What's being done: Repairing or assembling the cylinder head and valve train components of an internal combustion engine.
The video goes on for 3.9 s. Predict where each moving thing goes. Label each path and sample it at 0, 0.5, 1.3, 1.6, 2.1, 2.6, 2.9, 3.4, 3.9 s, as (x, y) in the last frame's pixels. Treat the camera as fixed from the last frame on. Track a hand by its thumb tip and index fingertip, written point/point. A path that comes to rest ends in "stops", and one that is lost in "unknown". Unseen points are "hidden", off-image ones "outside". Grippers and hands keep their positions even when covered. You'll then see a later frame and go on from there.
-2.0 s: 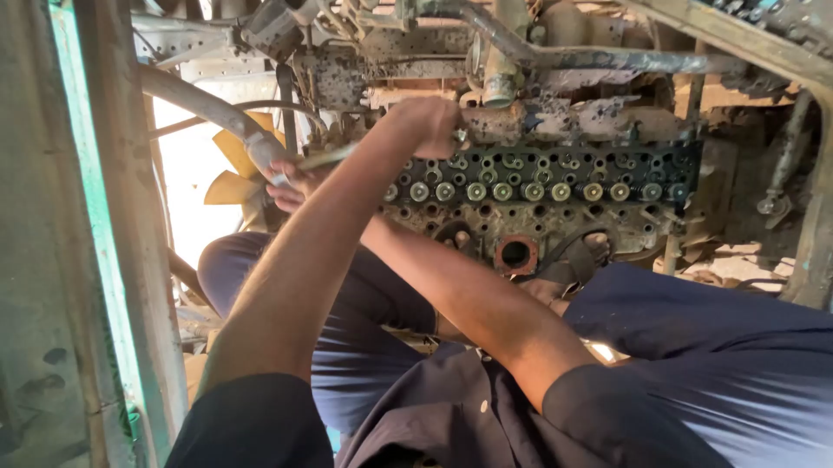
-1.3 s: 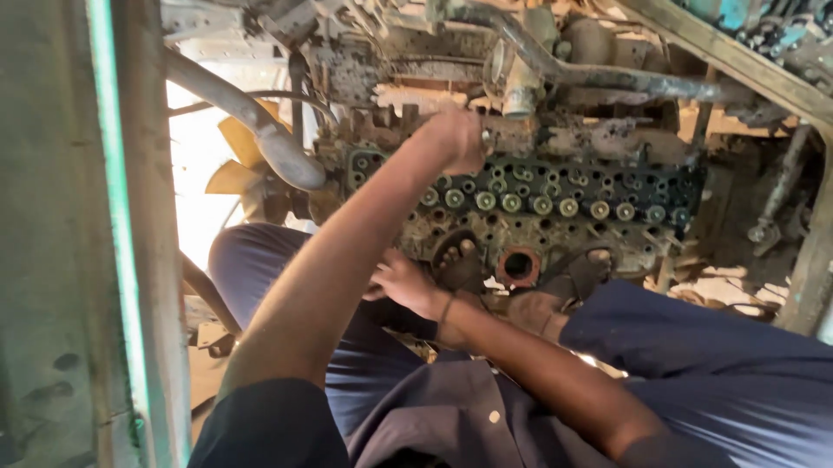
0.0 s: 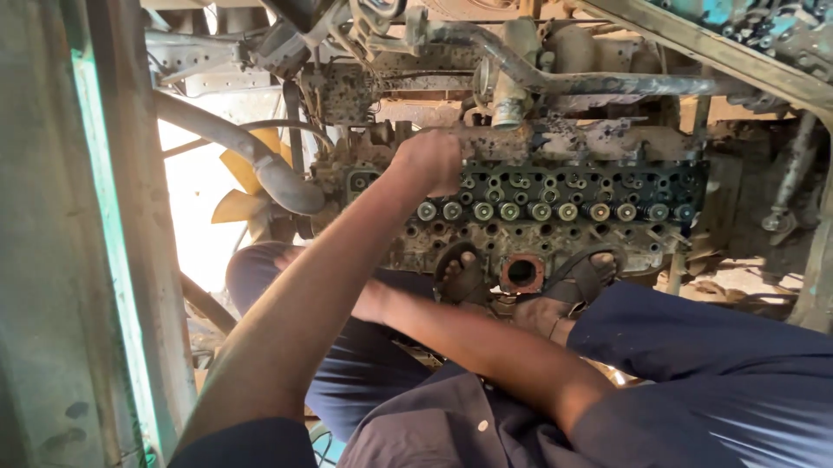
long-handled steel socket wrench: (424, 183) (492, 215) (453, 209) (438, 234) (456, 193) (434, 169) (441, 181) (443, 132) (454, 147)
left hand: (440, 178)/(440, 170) (491, 139)/(452, 133) (373, 125)/(377, 133) (402, 123)/(396, 158) (376, 126)/(384, 145) (368, 111)/(355, 114) (411, 186)/(387, 135) (404, 141)/(350, 111) (409, 149)/(354, 123)
right hand: (301, 259)/(283, 266) (507, 282)/(503, 285) (502, 248)/(512, 247) (468, 291)/(470, 292) (554, 179)/(528, 197) (583, 157)/(529, 156) (566, 167)/(525, 172) (596, 244)/(555, 233) (563, 227)/(554, 204)

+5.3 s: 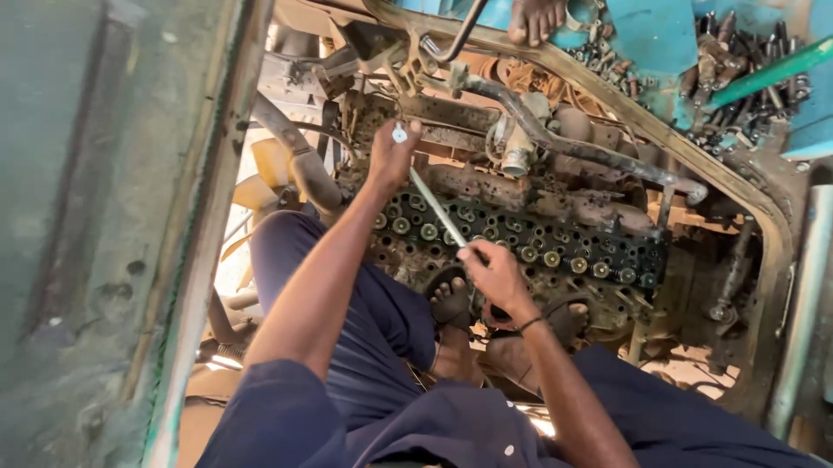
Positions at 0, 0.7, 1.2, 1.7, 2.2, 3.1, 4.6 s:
long-handled steel socket wrench: (437, 208) (304, 210) (417, 162) (405, 162) (363, 212) (404, 209) (376, 183)
left hand: (417, 122)/(412, 133) (410, 191)/(417, 189) (426, 168)/(425, 166) (424, 167)/(409, 151) (361, 236)/(362, 258) (411, 241)/(403, 260) (378, 220)/(358, 216)
right hand: (468, 245)/(468, 250) (250, 247)/(253, 225) (316, 269)/(317, 279) (344, 249)/(310, 258) (351, 240)/(340, 272) (399, 243)/(401, 270) (410, 158)/(406, 153)

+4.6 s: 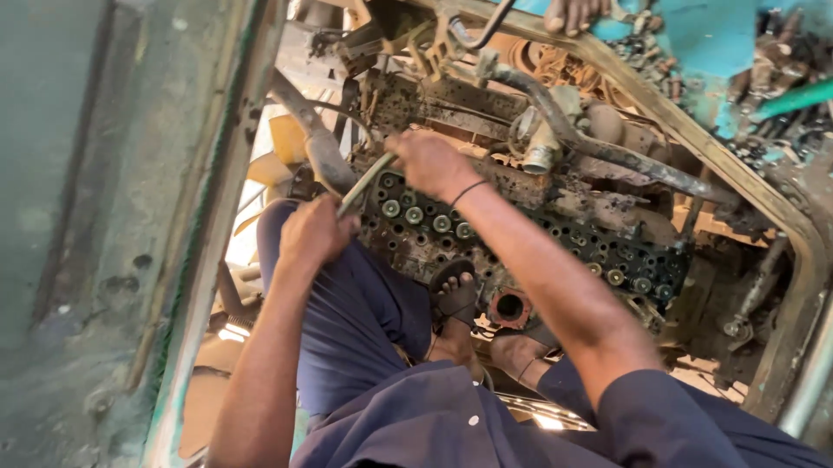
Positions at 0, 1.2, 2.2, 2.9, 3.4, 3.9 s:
long-handled steel socket wrench: (364, 182) (461, 137) (415, 178) (483, 131) (428, 151) (447, 115)
left hand: (363, 221)/(344, 215) (447, 61)/(443, 72) (379, 167)/(364, 162) (430, 123)/(417, 102) (393, 152)/(377, 147) unknown
right hand: (402, 159)/(398, 153) (485, 196)/(499, 188) (475, 208)/(486, 197) (504, 189)/(527, 170) (491, 191)/(509, 176) (479, 183)/(494, 164)

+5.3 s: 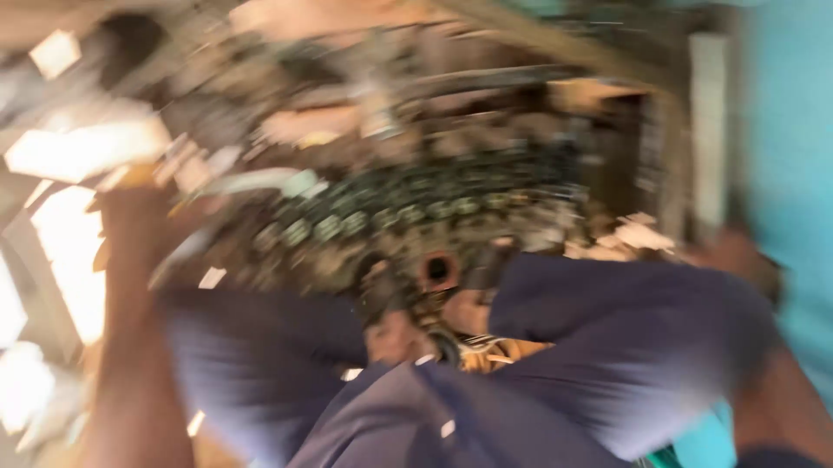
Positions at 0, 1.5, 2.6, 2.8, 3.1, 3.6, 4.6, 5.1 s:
long-handled steel socket wrench: (232, 186) (185, 167) (221, 222) (217, 228) (208, 225) (203, 215) (285, 211) (318, 211)
long silver metal pipe: (709, 140) (331, 194) (355, 178) (365, 161) (345, 199) (331, 183) (337, 181) (360, 180)
left hand: (212, 211)/(154, 221) (215, 176)/(155, 205) (230, 219)/(216, 260) (233, 221)/(217, 258) (223, 212)/(205, 261) (226, 207)/(197, 249) (288, 234)/(295, 275) (321, 232)/(341, 274)
right hand: (698, 249)/(727, 244) (362, 262)/(379, 266) (371, 244)/(389, 262) (378, 250)/(391, 262) (373, 250)/(392, 265) (370, 252)/(385, 267) (372, 240)/(394, 260) (393, 236)/(410, 253)

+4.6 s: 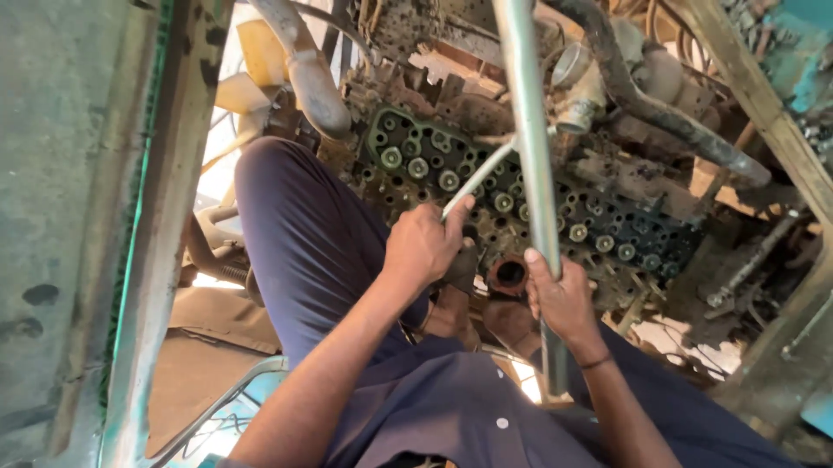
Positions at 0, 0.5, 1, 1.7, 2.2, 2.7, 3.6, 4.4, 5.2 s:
long-handled steel socket wrench: (476, 179) (505, 198) (504, 195) (512, 150) (462, 119) (459, 50) (370, 131) (351, 136) (382, 162)
long silver metal pipe: (538, 182) (551, 192) (563, 186) (673, 179) (710, 202) (720, 200) (667, 172) (651, 193) (645, 226)
left hand: (470, 202)/(439, 237) (500, 220)/(481, 264) (506, 223)/(494, 264) (534, 177)/(496, 131) (540, 122)/(549, 90) (502, 52)/(491, 46) (462, 113)/(449, 119) (448, 126)/(445, 93) (455, 61)/(437, 83)
right hand: (536, 255)/(537, 283) (550, 261)/(550, 284) (564, 267)/(563, 294) (620, 296)/(603, 313) (652, 296)/(618, 308) (663, 284)/(625, 301) (627, 267)/(603, 288) (622, 293)/(595, 311) (609, 330)/(590, 337)

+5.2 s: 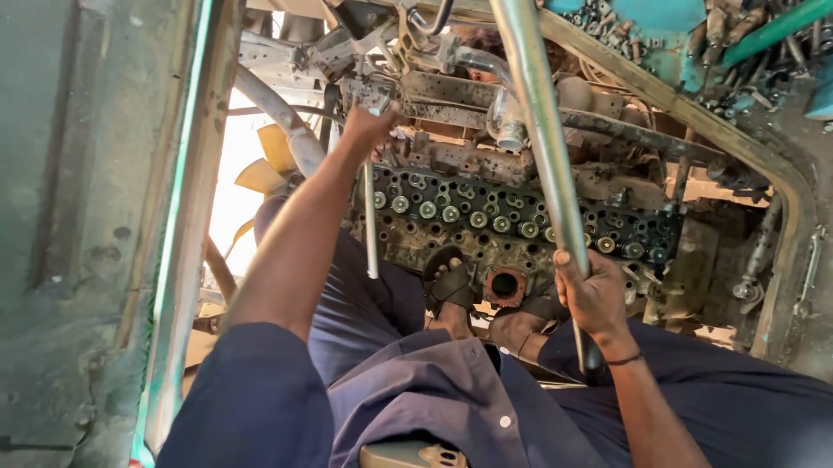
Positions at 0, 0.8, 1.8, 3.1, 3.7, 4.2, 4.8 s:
long-handled steel socket wrench: (370, 202) (399, 222) (394, 182) (426, 189) (432, 186) (446, 197) (427, 171)
long silver metal pipe: (556, 175) (556, 193) (602, 286) (548, 299) (581, 265) (603, 309) (636, 219)
left hand: (402, 116)/(396, 135) (392, 122)/(385, 134) (357, 92)/(367, 117) (404, 88)/(410, 107) (406, 86)/(406, 119) (419, 87)/(414, 117) (362, 104)/(376, 129)
right hand: (558, 259)/(557, 279) (592, 260)/(615, 265) (614, 311)/(640, 300) (594, 338)/(600, 330) (456, 162)/(457, 164) (610, 301)/(614, 300) (655, 230)/(670, 214)

